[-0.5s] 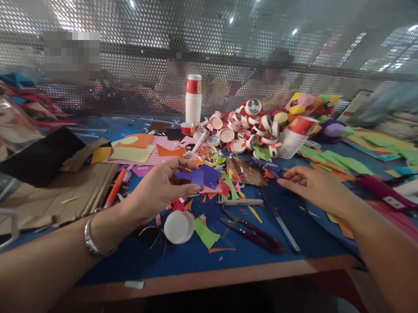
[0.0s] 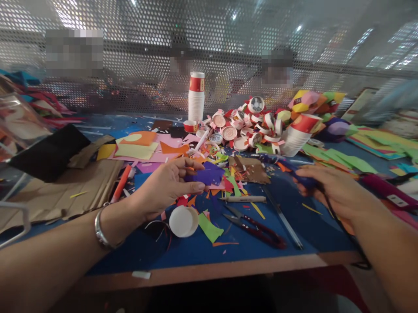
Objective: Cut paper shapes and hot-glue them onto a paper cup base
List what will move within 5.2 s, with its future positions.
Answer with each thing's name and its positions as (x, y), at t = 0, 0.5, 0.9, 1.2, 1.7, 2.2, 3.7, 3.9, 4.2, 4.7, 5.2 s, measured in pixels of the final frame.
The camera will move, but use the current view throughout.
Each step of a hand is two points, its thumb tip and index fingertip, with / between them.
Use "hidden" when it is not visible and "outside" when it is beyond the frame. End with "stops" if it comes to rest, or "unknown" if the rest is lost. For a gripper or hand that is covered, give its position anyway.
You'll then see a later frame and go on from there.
blue hot glue gun: (298, 174) (296, 173) (277, 184) (266, 179) (261, 186) (261, 188) (258, 187) (263, 183) (283, 168) (284, 166) (277, 178)
right hand: (295, 171)/(299, 176) (292, 167)/(284, 172) (269, 183)/(272, 193) (255, 191)/(272, 209) (250, 198)/(266, 216) (249, 200)/(263, 219) (247, 199)/(260, 215) (250, 193)/(267, 211) (270, 171)/(287, 185) (273, 165)/(286, 183) (240, 191)/(242, 193)

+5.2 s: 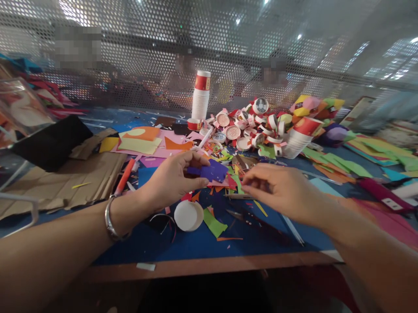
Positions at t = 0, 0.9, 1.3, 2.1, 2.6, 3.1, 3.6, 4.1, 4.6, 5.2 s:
purple paper cutout strip: (203, 172) (202, 171) (203, 170) (210, 179) (212, 184) (210, 183) (207, 176) (212, 185) (215, 176) (215, 169)
white paper cup base: (189, 215) (189, 215) (189, 215) (189, 215) (189, 215) (189, 215) (189, 215) (190, 216) (189, 210) (207, 168)
left hand: (211, 183)/(209, 165) (210, 181)/(208, 165) (210, 180)/(208, 164) (211, 190)/(216, 174) (213, 198)/(219, 183) (220, 196)/(220, 179) (214, 186)/(213, 171) (182, 224)/(189, 180) (180, 199)/(175, 202) (214, 175)/(201, 172)
right hand: (245, 187)/(246, 189) (218, 201)/(221, 192) (219, 201)/(220, 195) (220, 190)/(226, 174) (218, 195)/(225, 179) (219, 195)/(224, 179) (220, 190)/(222, 174) (221, 187)/(228, 176) (224, 179)/(233, 170) (222, 173)/(231, 165)

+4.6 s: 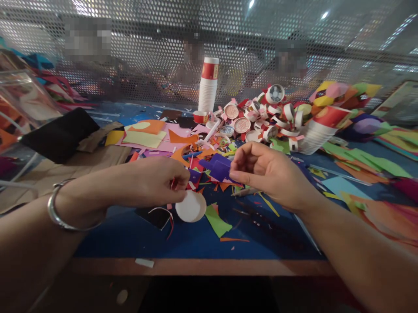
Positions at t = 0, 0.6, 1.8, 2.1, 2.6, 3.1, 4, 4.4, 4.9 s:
purple paper cutout strip: (219, 171) (218, 164) (215, 159) (214, 160) (212, 161) (210, 162) (210, 160) (204, 152) (213, 160)
white paper cup base: (191, 206) (211, 162) (216, 156) (215, 157) (215, 161) (213, 162) (213, 155) (206, 149) (216, 157)
left hand: (181, 194)/(175, 197) (217, 170)/(203, 167) (212, 159)/(211, 152) (213, 160)/(212, 153) (215, 164)/(212, 158) (214, 160)/(209, 162) (214, 168)/(214, 160) (207, 160)/(201, 152) (219, 169)/(211, 148)
right hand: (229, 175)/(238, 165) (226, 168)/(237, 159) (221, 173)/(233, 159) (224, 171)/(233, 159) (221, 174)/(230, 162) (221, 175)/(230, 163) (226, 168)/(233, 160) (237, 156)/(243, 153) (221, 177)/(226, 154)

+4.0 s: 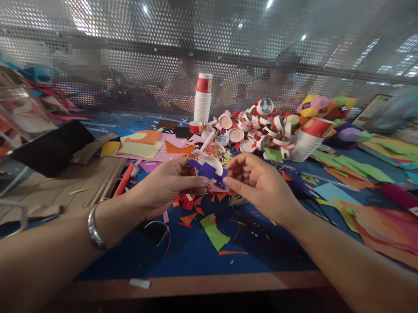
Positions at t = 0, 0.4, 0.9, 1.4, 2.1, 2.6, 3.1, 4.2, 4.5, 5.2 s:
purple paper cutout strip: (207, 171) (201, 164) (210, 172) (209, 179) (195, 156) (199, 174) (208, 208) stops
white paper cup base: (210, 167) (203, 161) (213, 169) (210, 175) (194, 154) (200, 170) (210, 205) stops
left hand: (212, 180)/(211, 171) (204, 171)/(198, 163) (216, 181)/(208, 160) (219, 194)/(213, 167) (207, 166)/(197, 148) (207, 188)/(204, 163) (213, 226)/(216, 195) (156, 190)/(161, 171) (159, 163)/(165, 152) (150, 169)/(161, 157)
right hand: (223, 179)/(229, 172) (233, 167)/(239, 164) (218, 189)/(223, 166) (217, 191)/(218, 169) (239, 162)/(239, 162) (233, 167)/(233, 169) stops

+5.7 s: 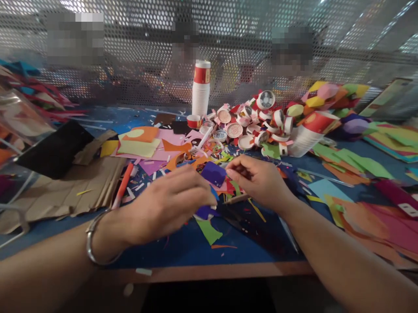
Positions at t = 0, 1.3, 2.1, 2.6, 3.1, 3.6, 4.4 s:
left hand: (200, 197)/(218, 206) (204, 232)/(216, 192) (193, 219)/(197, 227) (198, 220)/(192, 229) (201, 219)/(196, 225) (210, 230)/(204, 213) (194, 219)/(211, 207)
right hand: (228, 172)/(228, 175) (229, 172)/(228, 174) (225, 179)/(224, 181) stops

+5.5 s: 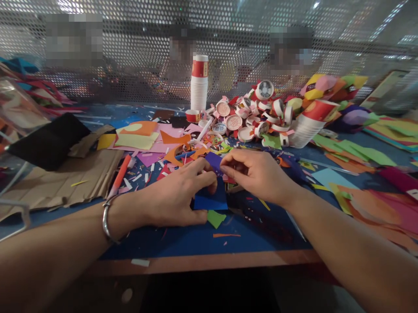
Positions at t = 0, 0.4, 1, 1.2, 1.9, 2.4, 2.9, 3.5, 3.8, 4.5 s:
white paper cup base: hidden hidden (216, 181) (215, 177) (211, 170) (206, 162) (210, 165) (209, 168) stops
blue paper square: (211, 195) (207, 175) (210, 174) (210, 172) (216, 157) (205, 151) (204, 153) stops
left hand: (205, 211)/(214, 195) (199, 189)/(205, 176) (213, 182)/(210, 168) (214, 181)/(212, 162) (215, 179)/(216, 179) (207, 156)/(212, 167) (214, 187)/(220, 174) (204, 183)/(215, 169) (211, 182)/(216, 170) (214, 179)/(217, 170)
right hand: (222, 169)/(222, 172) (224, 175)/(217, 167) (219, 181)/(214, 174) (219, 179)/(214, 175) (214, 177)/(215, 175) (217, 167)/(229, 140) (210, 181)/(213, 153) (210, 184)/(211, 156) (210, 185)/(211, 156) (212, 181)/(212, 155)

